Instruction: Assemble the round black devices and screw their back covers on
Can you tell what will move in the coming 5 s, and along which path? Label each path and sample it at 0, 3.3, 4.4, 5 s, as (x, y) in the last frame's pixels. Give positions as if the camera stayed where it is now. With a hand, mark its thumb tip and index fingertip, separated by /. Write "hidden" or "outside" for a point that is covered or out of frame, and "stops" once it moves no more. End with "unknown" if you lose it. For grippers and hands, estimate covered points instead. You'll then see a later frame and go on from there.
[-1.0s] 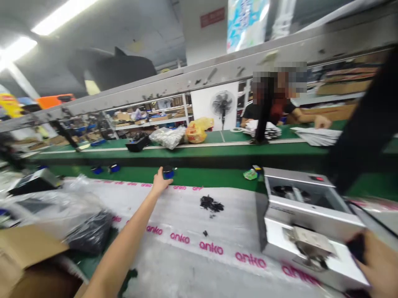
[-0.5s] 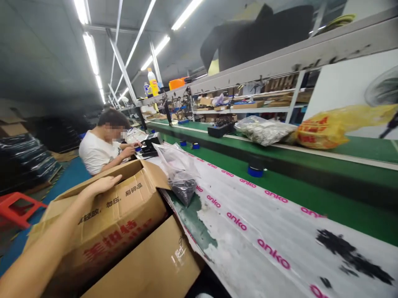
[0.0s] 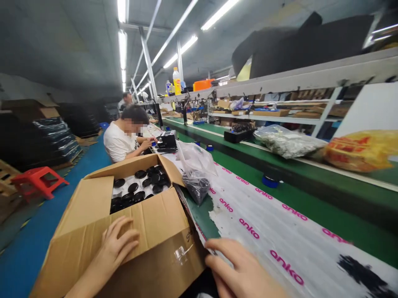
cardboard box of black covers: (121, 219) (133, 211) stops
handful of round black covers: hidden (127, 190) (233, 190) (230, 195)
left hand: (133, 239)/(136, 230) (122, 197)/(133, 182) (244, 214)/(251, 194) (143, 170)/(136, 175)

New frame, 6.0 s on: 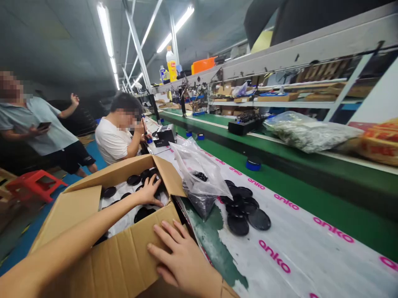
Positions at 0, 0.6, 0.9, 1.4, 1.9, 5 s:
cardboard box of black covers: (118, 232) (122, 222) (122, 223) (120, 227) (125, 224) (108, 250)
handful of round black covers: (151, 179) (150, 175) (142, 178) (134, 186) (126, 163) (271, 211)
left hand: (161, 205)/(162, 179) (152, 181)/(154, 171) (152, 178)/(152, 172) (144, 185)/(145, 177) (134, 165)/(135, 157) (53, 236)/(48, 223)
right hand: (158, 272)/(148, 250) (162, 267)/(152, 247) (162, 266)/(153, 247) (163, 266)/(155, 247) (163, 264)/(155, 248) (171, 262)/(156, 257)

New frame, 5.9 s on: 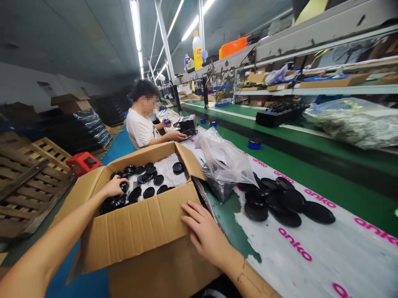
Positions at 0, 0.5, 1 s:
handful of round black covers: (119, 185) (174, 195) (281, 214)

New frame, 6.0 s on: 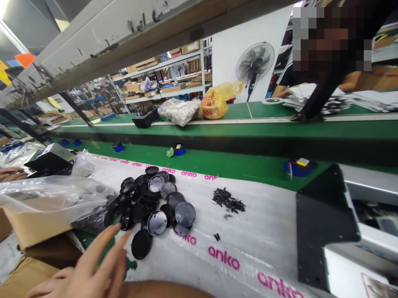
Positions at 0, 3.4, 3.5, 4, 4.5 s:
round black and blue device with circuit board: (300, 167) hidden hidden (303, 162) (308, 237)

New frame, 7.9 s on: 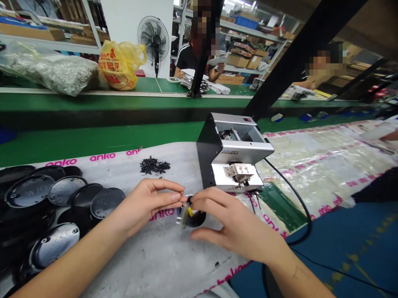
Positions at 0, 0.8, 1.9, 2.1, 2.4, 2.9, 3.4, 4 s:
left hand: (183, 195)/(183, 190) (167, 182)/(167, 176) (182, 197)/(181, 192) (184, 200)/(183, 197) (186, 196)/(184, 205) (185, 194)/(183, 204) (196, 245)/(195, 186) (187, 235)/(194, 218)
right hand: (193, 232)/(192, 215) (170, 226)/(166, 222) (202, 237)/(185, 203) (200, 234)/(187, 203) (189, 232)/(190, 205) (190, 217)/(186, 203) (200, 222)/(191, 197) (203, 223)/(202, 201)

